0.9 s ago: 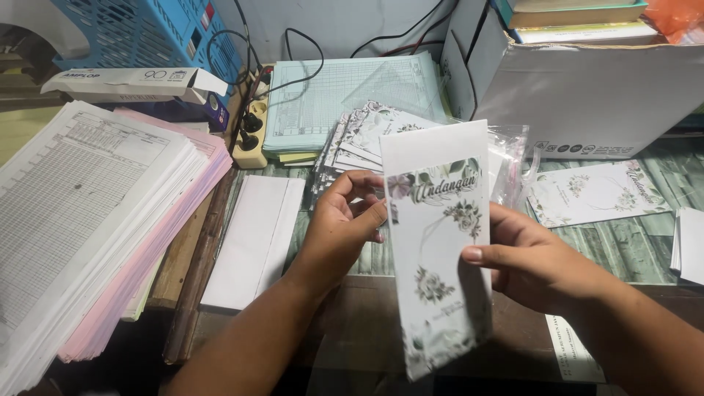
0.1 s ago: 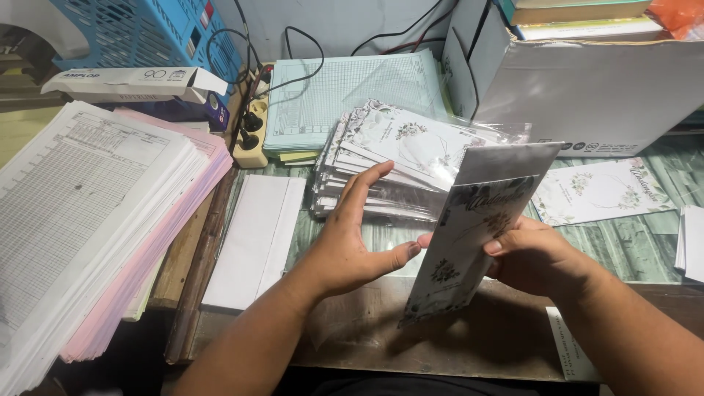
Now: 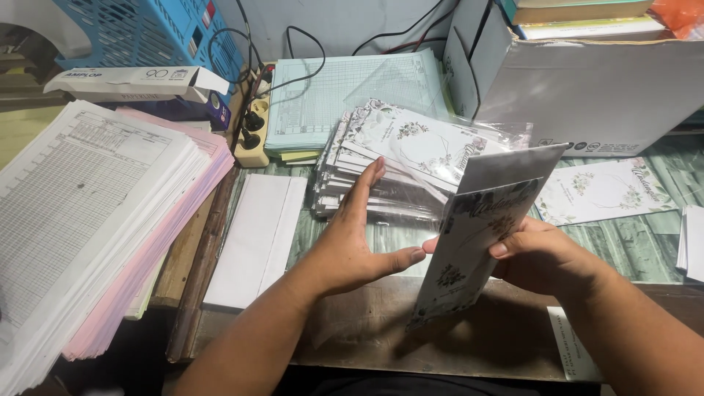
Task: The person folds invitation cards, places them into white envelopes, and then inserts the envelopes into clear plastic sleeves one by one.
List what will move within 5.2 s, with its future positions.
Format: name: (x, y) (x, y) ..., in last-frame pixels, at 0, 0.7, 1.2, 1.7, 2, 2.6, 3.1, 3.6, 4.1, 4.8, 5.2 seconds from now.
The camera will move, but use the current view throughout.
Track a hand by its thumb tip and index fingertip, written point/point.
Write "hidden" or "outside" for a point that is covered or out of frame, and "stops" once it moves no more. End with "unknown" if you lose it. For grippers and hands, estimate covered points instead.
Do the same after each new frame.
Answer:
floral invitation card with white envelope: (480, 236) (560, 163) (579, 134) (553, 140) (532, 149) (517, 158) (516, 160) (518, 162) (491, 187) (524, 164) (509, 191)
clear plastic sleeve: (380, 275) (389, 268) (394, 298) (406, 294) (405, 297) (403, 299) (400, 299) (392, 301) (393, 306) (397, 295) (397, 292)
left hand: (425, 255)/(381, 158) (403, 241)/(401, 211) (411, 236)/(425, 240) (418, 243)/(423, 243) (426, 252)/(425, 249) (427, 252)/(426, 260) (424, 247)/(432, 247) (426, 250)/(427, 246) (430, 256)/(428, 248) (424, 246)/(425, 226) (423, 242)/(425, 221)
right hand: (494, 253)/(453, 239) (575, 182)/(561, 133) (588, 157)/(600, 109) (557, 165)/(565, 131) (544, 172)/(550, 137) (526, 183)/(529, 149) (507, 195)/(499, 176) (514, 191)/(511, 165) (497, 209)/(499, 176) (510, 200)/(504, 181) (491, 232)/(478, 201)

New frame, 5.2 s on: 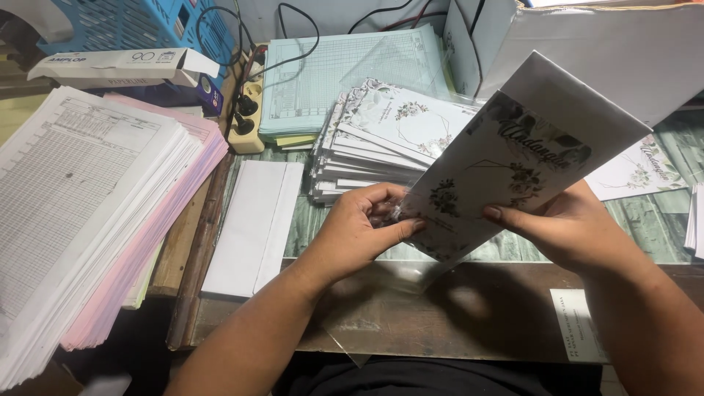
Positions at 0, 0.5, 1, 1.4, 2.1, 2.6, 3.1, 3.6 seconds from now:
floral invitation card with white envelope: (512, 171) (494, 197) (521, 158) (507, 190) (482, 233) (456, 255) (454, 131) (446, 132)
clear plastic sleeve: (396, 277) (437, 248) (508, 181) (520, 179) (490, 223) (463, 248) (466, 132) (456, 135)
left hand: (422, 226)/(424, 204) (434, 218)/(434, 201) (451, 175)/(449, 140) (505, 158)/(501, 126) (424, 265)/(414, 251) (393, 269)/(387, 265) (341, 148)/(332, 111) (392, 191)/(390, 155)
right hand: (492, 214)/(479, 182) (560, 196)/(553, 138) (648, 190)/(587, 105) (550, 207)/(533, 165) (548, 187)/(562, 169) (543, 193)/(552, 183) (550, 151)/(571, 144) (502, 175)/(498, 149)

